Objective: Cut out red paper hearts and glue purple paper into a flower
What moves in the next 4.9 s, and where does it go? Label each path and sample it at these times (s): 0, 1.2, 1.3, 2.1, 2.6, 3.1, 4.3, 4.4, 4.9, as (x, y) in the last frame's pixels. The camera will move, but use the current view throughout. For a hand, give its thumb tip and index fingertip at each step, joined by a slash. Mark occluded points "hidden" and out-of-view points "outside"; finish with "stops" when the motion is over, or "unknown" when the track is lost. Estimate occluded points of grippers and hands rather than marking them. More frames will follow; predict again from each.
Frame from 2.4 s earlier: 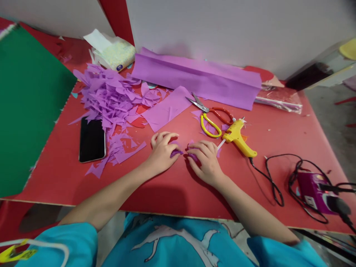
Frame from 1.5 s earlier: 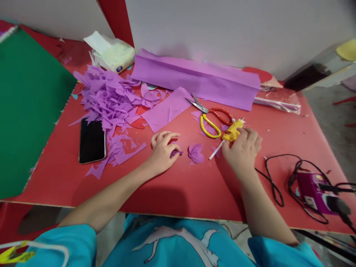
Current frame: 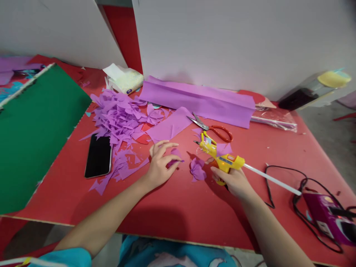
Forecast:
yellow hot glue gun: (221, 158) (216, 167) (216, 168) (215, 169) (213, 169) hidden (244, 154) stops
right hand: (212, 168)/(208, 164) (207, 176)/(209, 179) (207, 176)/(207, 177) (206, 176)/(202, 173) (205, 176)/(200, 170) unknown

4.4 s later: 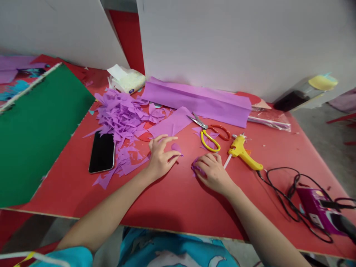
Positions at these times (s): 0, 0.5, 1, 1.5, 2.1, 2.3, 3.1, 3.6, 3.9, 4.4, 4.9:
small purple paper petal: (176, 149) (180, 156) (182, 158) (182, 159) (181, 162) (181, 163) (179, 166) (180, 166) hidden hidden hidden
purple paper flower: (197, 166) (197, 163) (192, 162) (190, 163) (190, 161) (189, 162) (190, 163) (190, 164) (189, 166) (189, 170) (189, 171)
left hand: (179, 153)/(180, 155) (183, 160)/(183, 162) (185, 163)/(185, 165) (185, 164)/(185, 165) (184, 164)/(183, 167) (183, 164)/(182, 168) (184, 165)/(183, 170) (185, 164)/(187, 167) (181, 157)/(185, 158) (184, 169)/(185, 169) (186, 169)/(184, 169)
right hand: (196, 169)/(194, 168) (198, 162)/(195, 162) (193, 164)/(190, 165) (192, 165)/(190, 165) (192, 165)/(189, 166) (191, 167)/(188, 166) (189, 168)/(188, 169) (191, 166)/(189, 169) (192, 164)/(191, 167) (191, 166)/(186, 168) (188, 170)/(188, 170)

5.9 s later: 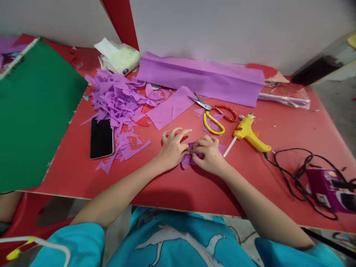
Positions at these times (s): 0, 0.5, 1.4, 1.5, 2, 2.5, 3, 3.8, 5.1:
purple paper flower: (187, 155) (188, 155) (187, 153) (186, 153) (187, 153) (186, 153) (185, 154) (190, 141) (185, 136)
left hand: (188, 151)/(188, 153) (187, 148)/(187, 153) (182, 143)/(179, 145) (182, 142)/(179, 144) (181, 139)/(179, 142) (179, 137)/(178, 139) (177, 136)/(177, 137) (180, 132)/(181, 138) (187, 138)/(184, 134)
right hand: (192, 153)/(191, 157) (192, 152)/(191, 155) (189, 152)/(189, 154) (189, 152)/(189, 153) (191, 150)/(190, 152) (191, 149)/(188, 152) (188, 149)/(185, 153) (197, 136)/(194, 139) (195, 137)/(197, 133)

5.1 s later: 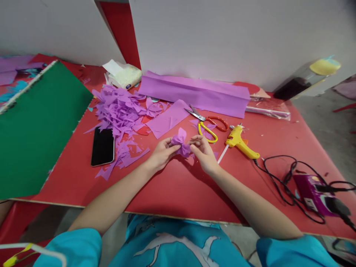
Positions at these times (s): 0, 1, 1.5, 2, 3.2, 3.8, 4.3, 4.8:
purple paper flower: (182, 144) (184, 151) (184, 155) (183, 153) (181, 153) (181, 153) (182, 147) (179, 148)
left hand: (183, 146)/(180, 142) (185, 154)/(186, 148) (183, 148)/(183, 145) (185, 151)/(185, 151) (153, 134)/(157, 134) (174, 146)/(170, 146) (177, 145)/(173, 140) (180, 150)/(180, 148)
right hand: (190, 145)/(193, 141) (192, 147)/(191, 143) (190, 147)/(190, 145) (187, 150)/(188, 151) (193, 149)/(190, 146) (188, 152)/(186, 148) (191, 150)/(189, 149) (187, 150)/(191, 140)

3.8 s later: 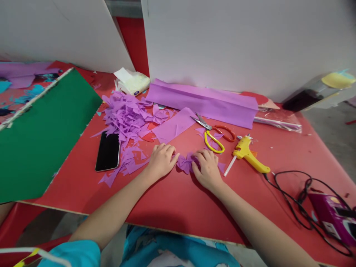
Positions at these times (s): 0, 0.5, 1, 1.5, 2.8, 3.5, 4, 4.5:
purple paper flower: (186, 162) (188, 156) (186, 158) (187, 165) (186, 164) (184, 162) (171, 149) hidden
left hand: (179, 155)/(175, 155) (183, 154)/(179, 148) (187, 159)/(186, 158) (188, 169)/(186, 171) (184, 153)/(183, 159) (179, 152)/(177, 158) (164, 138)/(165, 140) unknown
right hand: (194, 162)/(192, 158) (197, 160)/(195, 159) (194, 160)/(198, 149) (194, 159)/(193, 161) (195, 158)/(198, 152) (186, 166)/(191, 154) (192, 164)/(193, 161) (190, 169)/(189, 167)

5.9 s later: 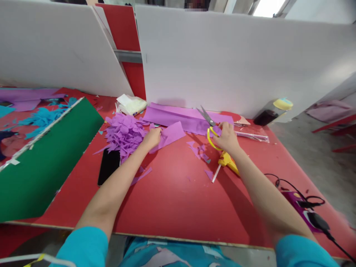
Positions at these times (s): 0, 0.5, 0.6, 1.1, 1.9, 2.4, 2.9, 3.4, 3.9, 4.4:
scissors with red and yellow handles: (212, 125) (223, 125) (218, 127) (193, 143) (187, 146) stops
small purple paper sheet: (169, 135) (163, 132) (164, 130) (150, 125) (156, 135) (171, 140) (179, 134) (189, 140) (187, 147) (178, 152)
red paper heart: hidden hidden hidden hidden hidden (181, 154) (179, 150) (183, 158) (186, 165) (186, 171)
left hand: (160, 134)/(162, 133) (153, 130)/(158, 119) (152, 133)/(156, 122) (145, 133)/(148, 122) (155, 133)/(157, 127) (164, 143)/(173, 133) (173, 146)/(180, 133) (177, 152)/(186, 141) (179, 161)/(187, 152) (173, 157)/(177, 156)
right hand: (215, 135)/(217, 128) (223, 131)/(228, 129) (217, 135)/(222, 132) (194, 147)/(196, 146) (149, 165)/(149, 157) (186, 144)/(184, 143) (187, 144)/(185, 140) (190, 153)/(200, 140) (189, 164)/(194, 155) (196, 168)/(195, 170)

